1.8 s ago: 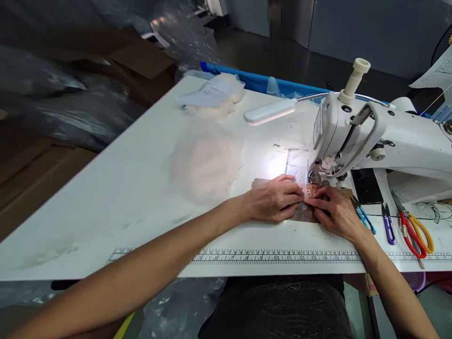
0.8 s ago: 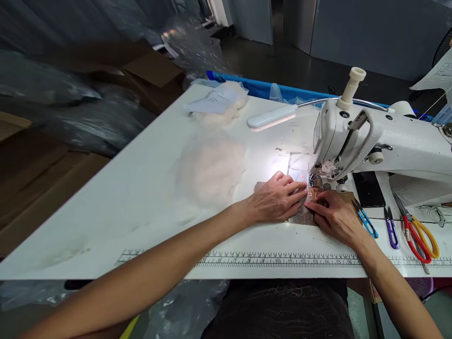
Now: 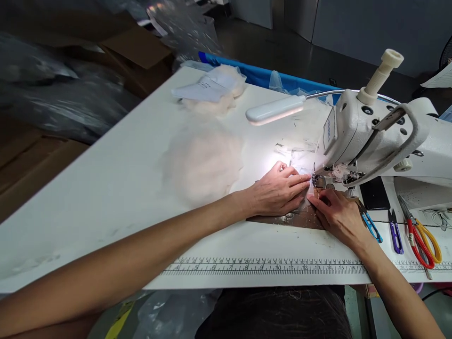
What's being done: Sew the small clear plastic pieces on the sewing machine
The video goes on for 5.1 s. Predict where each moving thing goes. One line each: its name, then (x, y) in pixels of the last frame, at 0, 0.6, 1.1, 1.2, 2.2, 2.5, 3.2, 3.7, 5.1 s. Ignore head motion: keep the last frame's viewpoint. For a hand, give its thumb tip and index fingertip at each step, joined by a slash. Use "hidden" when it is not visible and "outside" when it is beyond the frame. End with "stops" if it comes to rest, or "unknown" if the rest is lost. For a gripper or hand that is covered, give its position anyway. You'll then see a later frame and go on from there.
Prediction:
sheer clear plastic piece: (304, 196) (305, 195) (306, 195) (306, 194) (306, 199) (306, 199) (306, 196) (306, 192) (301, 186)
left hand: (304, 194)/(309, 186) (303, 195)/(310, 185) (306, 196)/(309, 185) (307, 196)/(309, 185) (301, 203)/(305, 203) (302, 203)/(306, 202) (302, 206)/(305, 206) (300, 203)/(307, 200) (303, 196)/(308, 184)
right hand: (316, 205)/(309, 199) (316, 205)/(307, 197) (316, 205)/(308, 197) (316, 205)/(308, 197) (319, 204)/(309, 196) (319, 204)/(309, 196) (320, 205)/(308, 197) (317, 202)/(309, 190) (336, 185)/(329, 189)

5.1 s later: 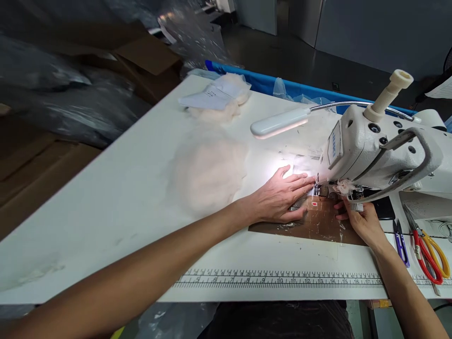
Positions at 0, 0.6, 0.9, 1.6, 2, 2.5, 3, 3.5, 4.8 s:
sheer clear plastic piece: (304, 195) (301, 192) (301, 180) (298, 193) (302, 199) (300, 203) (300, 206) (295, 207) (283, 196)
purple thread snips: (400, 244) (400, 244) (400, 244) (400, 244) (399, 244) (397, 244) (365, 231) (315, 198) (383, 235)
left hand: (306, 205)/(311, 192) (308, 202)/(302, 187) (303, 180)/(302, 188) (292, 195)/(306, 180) (307, 201)/(312, 191) (314, 202)/(305, 196) (315, 198)/(312, 191) (311, 196)/(309, 186) (294, 187)/(299, 170)
right hand: (340, 195)/(332, 198) (340, 195)/(339, 196) (338, 196)/(336, 197) (337, 202)/(328, 197) (379, 223)/(369, 208) (393, 241)/(392, 229) (364, 226)/(357, 228) (312, 198)/(314, 199) (384, 233)/(378, 243)

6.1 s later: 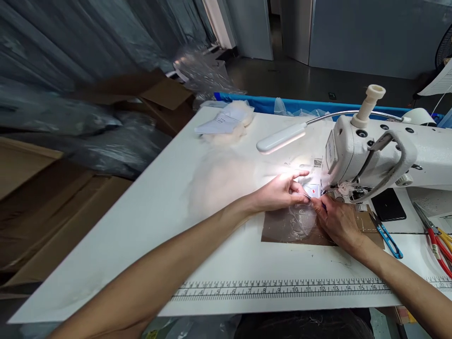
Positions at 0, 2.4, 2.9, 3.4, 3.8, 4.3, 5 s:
sheer clear plastic piece: hidden (221, 204) (250, 214) (286, 218) (312, 233) (301, 215) (309, 216)
left hand: (310, 202)/(310, 173) (220, 200)/(220, 197) (246, 204)/(253, 209) (281, 202)/(280, 202) (313, 235)/(317, 240) (279, 198)/(282, 194) (313, 208)/(312, 211)

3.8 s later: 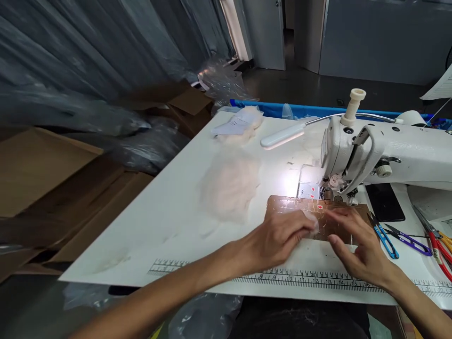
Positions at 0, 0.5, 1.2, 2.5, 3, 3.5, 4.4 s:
sheer clear plastic piece: (305, 224) (299, 209) (307, 212) (301, 205) (315, 209) stops
left hand: (305, 226)/(310, 231) (278, 192)/(282, 190) (310, 204)/(310, 208) (315, 186)/(308, 189) (312, 215)/(307, 216) (312, 213)/(311, 214) (310, 216)/(312, 219)
right hand: (332, 237)/(323, 215) (319, 219)/(312, 204) (329, 217)/(317, 209) (318, 210)/(315, 206) (323, 210)/(314, 202) (323, 231)/(311, 223) (327, 214)/(316, 206)

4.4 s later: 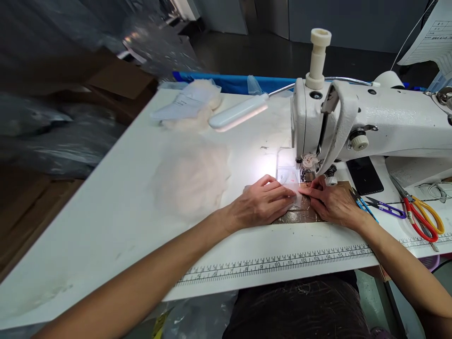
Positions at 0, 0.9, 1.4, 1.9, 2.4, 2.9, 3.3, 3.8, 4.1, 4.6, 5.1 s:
left hand: (290, 202)/(293, 204) (289, 204)/(290, 205) (292, 216)/(294, 194) (293, 212)/(291, 190) (293, 203)/(293, 186) (294, 192)/(296, 178) (293, 193)/(298, 178) (294, 192)/(298, 177) (295, 195)/(296, 187) (293, 201)/(294, 201) (290, 204)/(295, 202)
right hand: (309, 197)/(297, 190) (311, 198)/(297, 190) (309, 208)/(295, 204) (310, 207)/(296, 203) (310, 207)/(295, 202) (311, 199)/(298, 194) stops

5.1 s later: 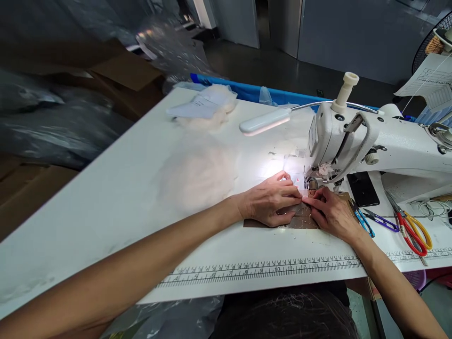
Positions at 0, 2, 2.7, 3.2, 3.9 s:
sheer clear plastic piece: (299, 198) (292, 189) hidden hidden hidden
purple thread snips: (382, 221) (382, 221) (382, 221) (378, 217) (349, 219)
left hand: (295, 209)/(299, 208) (296, 199)/(294, 190) unknown
right hand: (312, 207)/(300, 199) (323, 191)/(326, 190) (323, 244)/(319, 230) (382, 220)/(374, 216) (333, 205)/(328, 217)

